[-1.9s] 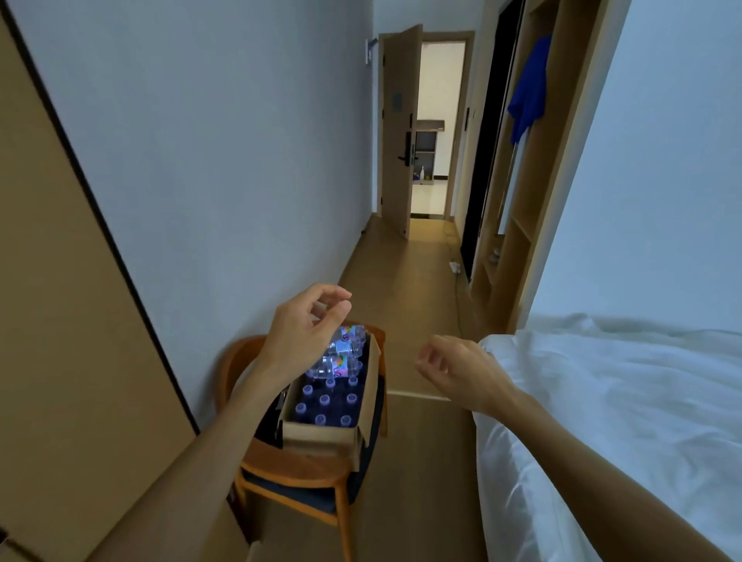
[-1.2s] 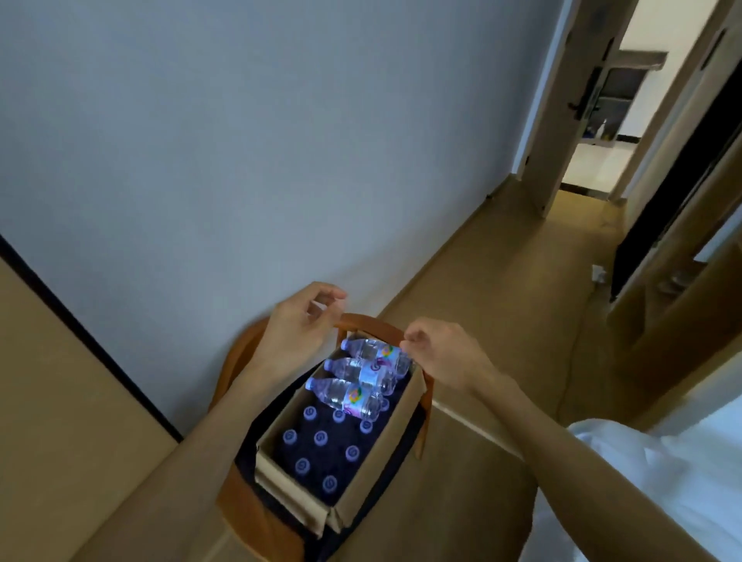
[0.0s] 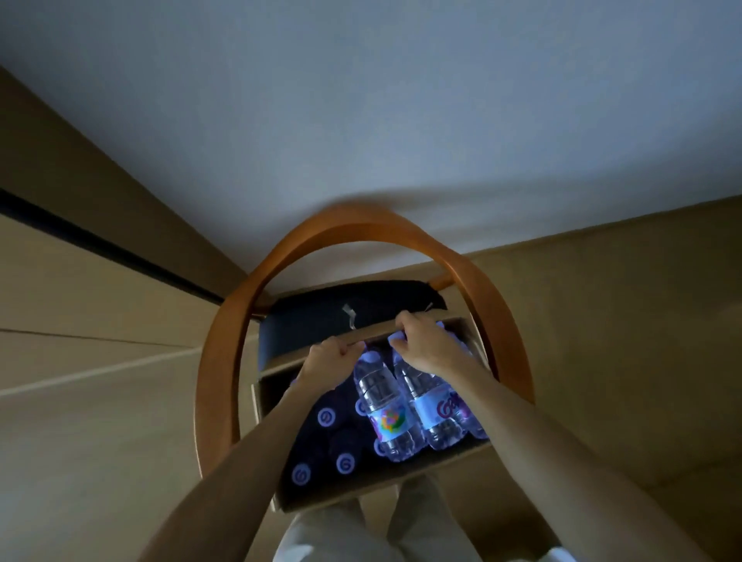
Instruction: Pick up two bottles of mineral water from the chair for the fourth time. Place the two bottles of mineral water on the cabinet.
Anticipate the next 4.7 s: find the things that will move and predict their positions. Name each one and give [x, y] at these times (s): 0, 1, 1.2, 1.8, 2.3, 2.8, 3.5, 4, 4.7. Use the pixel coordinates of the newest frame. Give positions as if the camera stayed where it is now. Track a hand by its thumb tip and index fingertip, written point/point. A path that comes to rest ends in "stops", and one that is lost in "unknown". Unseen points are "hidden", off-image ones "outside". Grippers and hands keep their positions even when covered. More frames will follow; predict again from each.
clear water bottle with purple cap: [386, 408] [381, 411] [378, 414] [240, 492] hidden hidden hidden hidden hidden
clear water bottle with purple cap: [429, 400] [432, 409] [434, 409] [330, 408] hidden hidden hidden hidden hidden
left hand: [361, 342]/[354, 366] [366, 360]/[346, 375] [347, 377]/[339, 392] [166, 460]/[156, 485] unknown
right hand: [393, 337]/[401, 331] [387, 363]/[404, 350] [395, 372]/[408, 358] [287, 356]/[315, 342] unknown

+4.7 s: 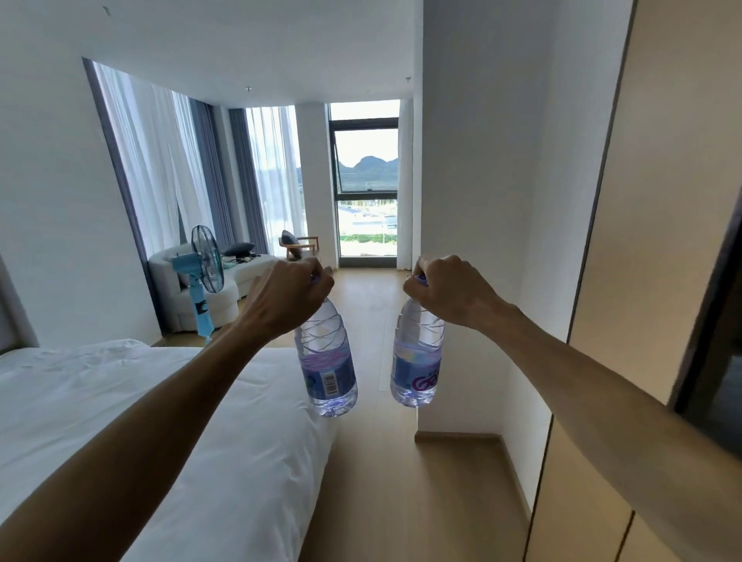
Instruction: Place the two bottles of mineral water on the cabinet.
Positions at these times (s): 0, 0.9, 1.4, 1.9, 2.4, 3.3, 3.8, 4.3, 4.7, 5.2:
clear water bottle with purple cap: [326, 351] [334, 257] [341, 243] [344, 231] [343, 222] [363, 213] [387, 212] [416, 214] [430, 216] [437, 226]
clear water bottle with purple cap: [417, 348] [380, 256] [377, 240] [372, 227] [366, 220] [382, 213] [402, 212] [426, 214] [437, 216] [439, 223]
left hand: [330, 269]/[321, 286] [335, 215]/[332, 224] [343, 211]/[340, 217] [345, 204]/[342, 210] [345, 200]/[342, 205] [365, 196]/[363, 200] [390, 198]/[386, 201] [420, 202]/[417, 205] [434, 206]/[431, 208] [442, 217]/[440, 219]
right hand: [410, 276]/[423, 286] [378, 227]/[384, 231] [374, 217]/[378, 220] [369, 208]/[372, 211] [366, 205]/[369, 208] [383, 203]/[385, 206] [406, 205]/[408, 207] [433, 207]/[435, 210] [443, 211]/[445, 214] [444, 221]/[446, 223]

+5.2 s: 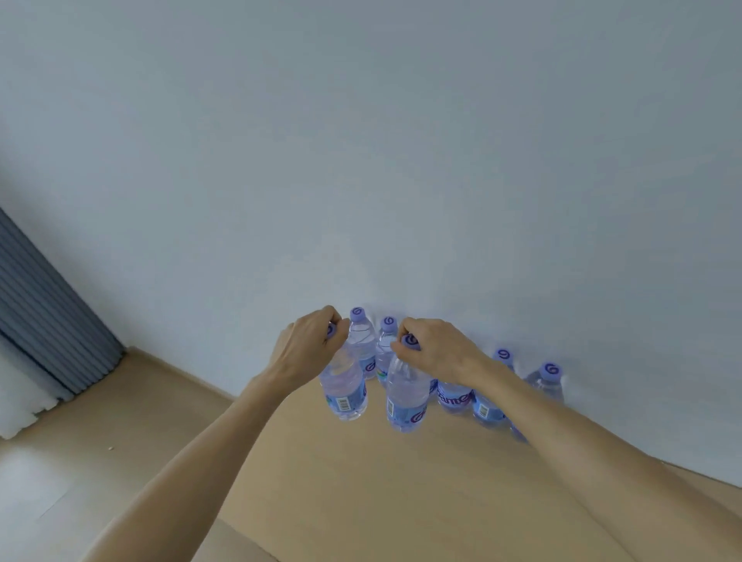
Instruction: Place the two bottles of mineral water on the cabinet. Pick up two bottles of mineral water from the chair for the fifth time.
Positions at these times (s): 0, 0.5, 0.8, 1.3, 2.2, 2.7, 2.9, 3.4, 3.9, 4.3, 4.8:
clear water bottle with purple cap: [343, 379] [334, 363] [344, 368] [342, 369] [336, 364] [334, 373] [334, 373] hidden hidden hidden hidden
clear water bottle with purple cap: [408, 389] [365, 372] [365, 371] [360, 371] [355, 369] [358, 379] [358, 379] hidden hidden hidden hidden
left hand: [339, 321]/[328, 336] [344, 327]/[328, 333] [356, 338]/[342, 341] [352, 350]/[347, 342] [347, 345]/[343, 336] [391, 250]/[390, 251] [511, 260]/[517, 260] unknown
right hand: [397, 343]/[411, 347] [365, 350]/[377, 354] [363, 352]/[376, 350] [359, 356]/[372, 350] [354, 356]/[369, 341] [446, 318]/[459, 315] [574, 384]/[593, 378] unknown

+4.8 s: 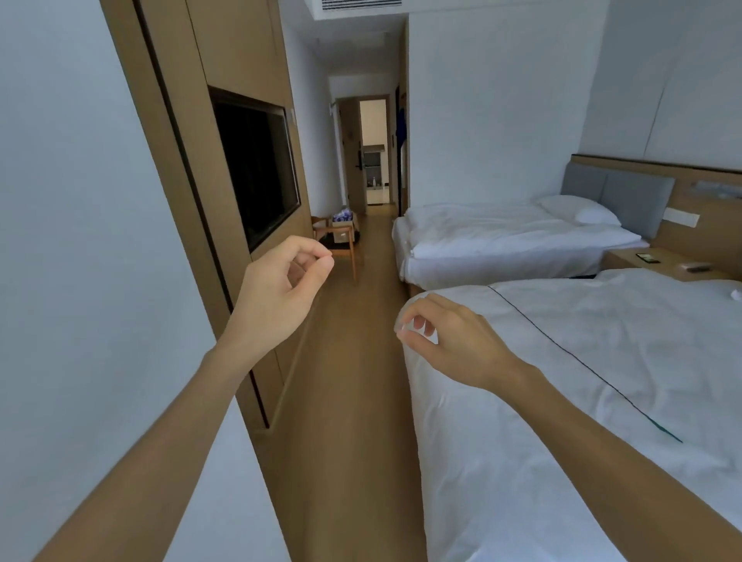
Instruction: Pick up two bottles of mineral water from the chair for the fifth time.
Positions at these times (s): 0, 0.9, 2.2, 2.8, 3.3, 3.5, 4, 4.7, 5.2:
left hand: [328, 259]/[333, 257] [329, 183]/[331, 183] [336, 166]/[337, 165] [346, 167]/[346, 166] [350, 165]/[349, 164] [348, 166]/[347, 166] [348, 167]/[348, 167] [342, 177]/[342, 177] [331, 191]/[332, 191]
right hand: [402, 331]/[403, 327] [363, 214]/[365, 213] [356, 182]/[356, 181] [361, 179]/[362, 179] [362, 177]/[362, 177] [360, 178]/[361, 178] [358, 178]/[359, 178] [352, 184]/[352, 185] [341, 197]/[341, 197]

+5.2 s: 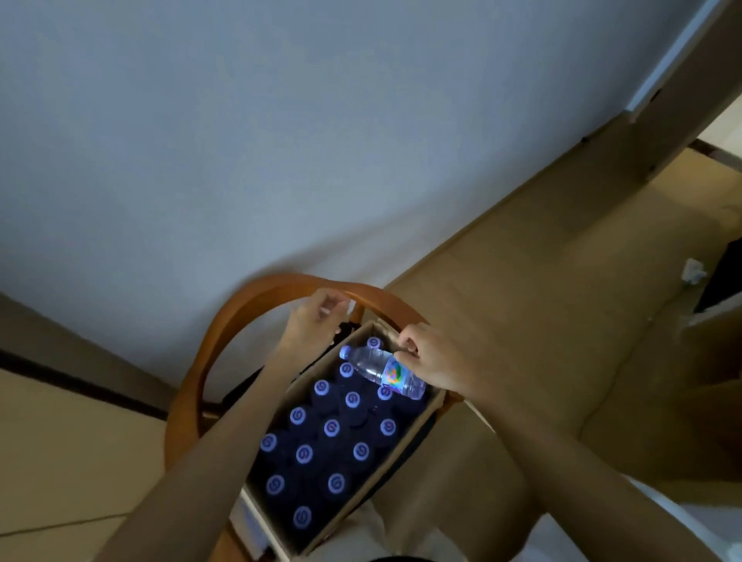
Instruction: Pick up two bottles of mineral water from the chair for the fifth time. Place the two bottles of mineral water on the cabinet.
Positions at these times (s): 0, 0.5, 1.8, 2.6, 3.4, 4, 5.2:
water bottle with colorful label: [385, 371] [372, 365] [344, 339] [290, 369] [310, 450] hidden hidden
clear water bottle with purple cap: [384, 396] [384, 396] [384, 396] [384, 395] [379, 360] outside hidden
left hand: [344, 303]/[349, 306] [336, 325]/[341, 323] [309, 308]/[299, 324] [254, 342]/[245, 356] [248, 418]/[236, 443] unknown
right hand: [398, 353]/[403, 345] [379, 384]/[383, 349] [376, 371]/[357, 350] [379, 402]/[376, 391] [354, 351]/[360, 331] unknown

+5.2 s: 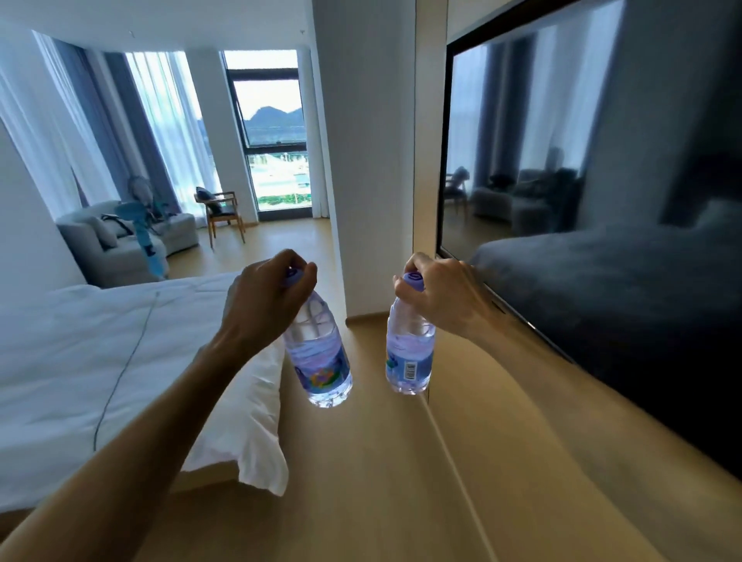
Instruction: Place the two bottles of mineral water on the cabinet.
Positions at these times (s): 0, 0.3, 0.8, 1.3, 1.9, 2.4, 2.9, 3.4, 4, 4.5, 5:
water bottle with colorful label: [317, 346] [314, 297] [300, 238] [290, 211] [280, 193] [276, 183] [278, 175] [273, 173] [269, 168] [274, 164] [290, 164]
clear water bottle with purple cap: [410, 340] [381, 288] [342, 228] [322, 207] [306, 192] [295, 179] [295, 175] [288, 172] [283, 167] [287, 163] [300, 163]
left hand: [313, 266]/[305, 270] [308, 235]/[301, 239] [294, 197]/[290, 202] [284, 180]/[280, 185] [275, 169]/[273, 174] [272, 164]/[271, 168] [274, 159]/[273, 163] [270, 159]/[268, 162] [266, 155]/[265, 158] [272, 153]/[270, 155] [290, 154]/[289, 156]
right hand: [397, 279]/[410, 279] [368, 240]/[378, 241] [336, 195]/[342, 195] [315, 181]/[320, 182] [300, 170]/[304, 171] [291, 162]/[295, 163] [290, 161]/[293, 162] [283, 159]/[286, 160] [281, 157]/[283, 157] [285, 154]/[288, 156] [301, 156]/[303, 158]

